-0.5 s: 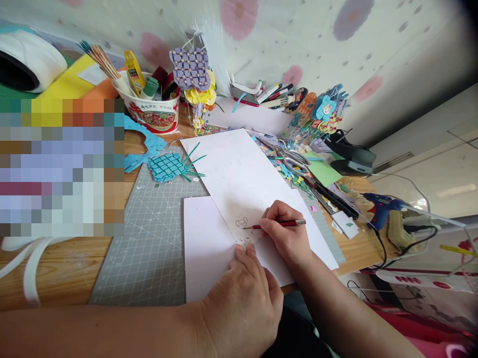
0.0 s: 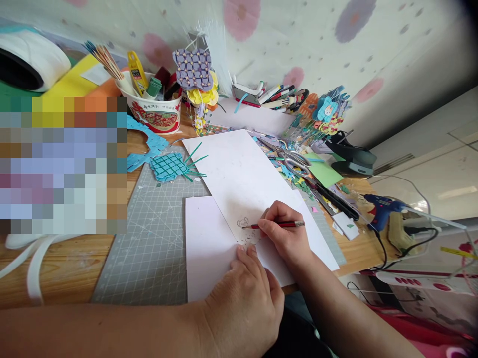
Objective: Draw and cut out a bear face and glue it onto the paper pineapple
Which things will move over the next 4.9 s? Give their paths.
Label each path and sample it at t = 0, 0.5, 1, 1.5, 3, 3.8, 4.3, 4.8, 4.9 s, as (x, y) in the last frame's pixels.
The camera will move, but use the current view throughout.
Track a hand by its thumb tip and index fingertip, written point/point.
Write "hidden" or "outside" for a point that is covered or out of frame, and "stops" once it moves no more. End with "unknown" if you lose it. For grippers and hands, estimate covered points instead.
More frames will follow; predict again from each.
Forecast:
red pencil: (274, 225) (273, 222) (277, 221) (278, 224) (298, 215) (281, 225) stops
left hand: (269, 296)/(266, 271) (268, 294)/(266, 269) (266, 295)/(265, 270) (264, 292)/(265, 269) (259, 286)/(268, 274) (259, 287)/(269, 272) stops
right hand: (259, 221)/(267, 228) (258, 217)/(265, 225) (262, 216)/(269, 224) (264, 219)/(272, 227) (281, 206)/(291, 213) (264, 217)/(275, 228) (261, 214)/(272, 229) stops

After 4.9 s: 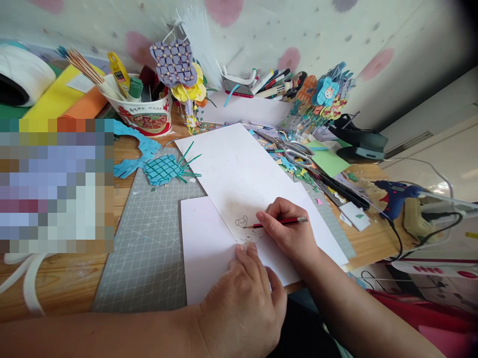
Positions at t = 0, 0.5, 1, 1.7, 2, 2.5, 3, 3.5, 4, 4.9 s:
red pencil: (276, 223) (276, 224) (282, 217) (280, 223) (279, 224) (281, 225) (286, 218) (280, 217) (283, 216) (275, 222)
right hand: (257, 214)/(271, 226) (256, 215)/(269, 228) (264, 207)/(276, 221) (262, 215)/(274, 227) (258, 215)/(272, 228) (261, 218)/(275, 229) (267, 209)/(280, 221) (263, 207)/(275, 220) (266, 207)/(278, 219) (257, 212)/(270, 225)

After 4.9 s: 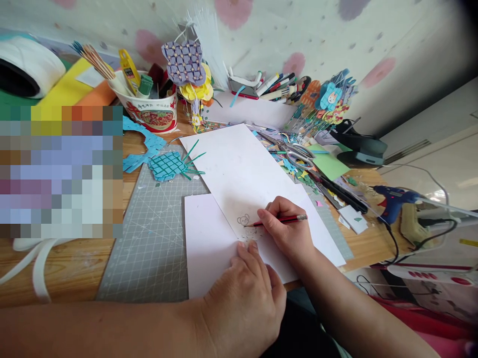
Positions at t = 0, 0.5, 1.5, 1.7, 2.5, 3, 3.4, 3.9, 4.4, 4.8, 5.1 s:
red pencil: (276, 221) (275, 224) (297, 205) (292, 202) (277, 208) (291, 214) (281, 215) (277, 220) (278, 216) (267, 225) (262, 225)
left hand: (266, 289)/(268, 269) (263, 289)/(266, 269) (258, 288)/(266, 271) (256, 278)/(265, 265) (232, 277)/(238, 246) (245, 287)/(246, 249) (237, 296)/(252, 251) (230, 281)/(252, 250) stops
right hand: (259, 210)/(271, 224) (257, 214)/(269, 227) (281, 193)/(289, 201) (279, 193)/(281, 197) (275, 221)/(271, 182) (283, 223)/(295, 180) (271, 220)/(273, 221) (268, 226)/(269, 229) (266, 222)/(268, 225) (262, 225)/(263, 228) (259, 225)/(260, 229)

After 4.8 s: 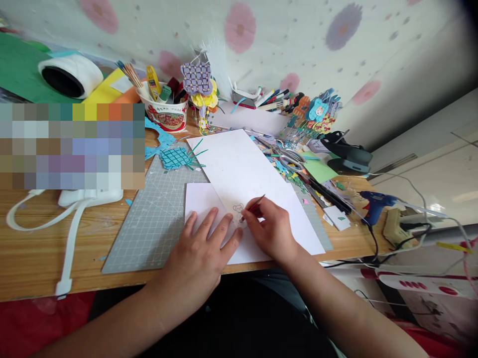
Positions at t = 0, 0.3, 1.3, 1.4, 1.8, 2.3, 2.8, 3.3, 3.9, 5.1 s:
red pencil: (252, 209) (248, 208) (259, 200) (248, 206) (258, 198) (257, 196) (255, 196) (247, 202) (244, 199) hidden
left hand: (219, 258)/(239, 233) (220, 257)/(238, 232) (223, 256)/(239, 233) (222, 255)/(238, 232) (224, 261)/(238, 233) (224, 259)/(238, 233) (224, 260)/(238, 232) (225, 256)/(238, 231) (222, 264)/(239, 232) (213, 262)/(233, 223)

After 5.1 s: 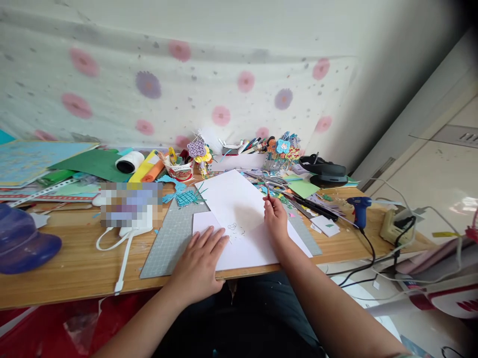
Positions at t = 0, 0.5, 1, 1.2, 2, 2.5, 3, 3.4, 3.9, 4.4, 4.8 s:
red pencil: hidden (277, 203) (272, 190) (282, 180) (313, 175) (287, 187) (296, 208) (287, 211) stops
white paper sheet with bear face sketch: (232, 200) (232, 200) (236, 198) (242, 198) (266, 178) (240, 193) (236, 194) (235, 195) (239, 195) (238, 194) (240, 198)
left hand: (217, 273)/(229, 238) (218, 274)/(231, 239) (218, 276)/(232, 238) (222, 270)/(228, 232) (211, 196)/(212, 185) (225, 213)/(226, 216) (217, 214)/(220, 213) (216, 213)/(222, 213) (223, 199)/(221, 200) (228, 204)/(224, 205) (229, 204)/(224, 205)

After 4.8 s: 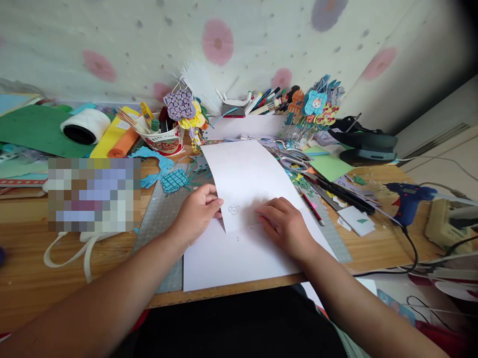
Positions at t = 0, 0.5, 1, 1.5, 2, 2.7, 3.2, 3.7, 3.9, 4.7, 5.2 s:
red pencil: (311, 207) (310, 201) (310, 201) (272, 200) (265, 214) stops
left hand: (231, 198)/(224, 195) (223, 203)/(220, 209) (225, 225)/(231, 223) (225, 229)/(232, 223) stops
right hand: (261, 215)/(253, 214) (310, 200)/(306, 192) (317, 202)/(302, 188) (264, 198)/(260, 200) (253, 213)/(261, 217) stops

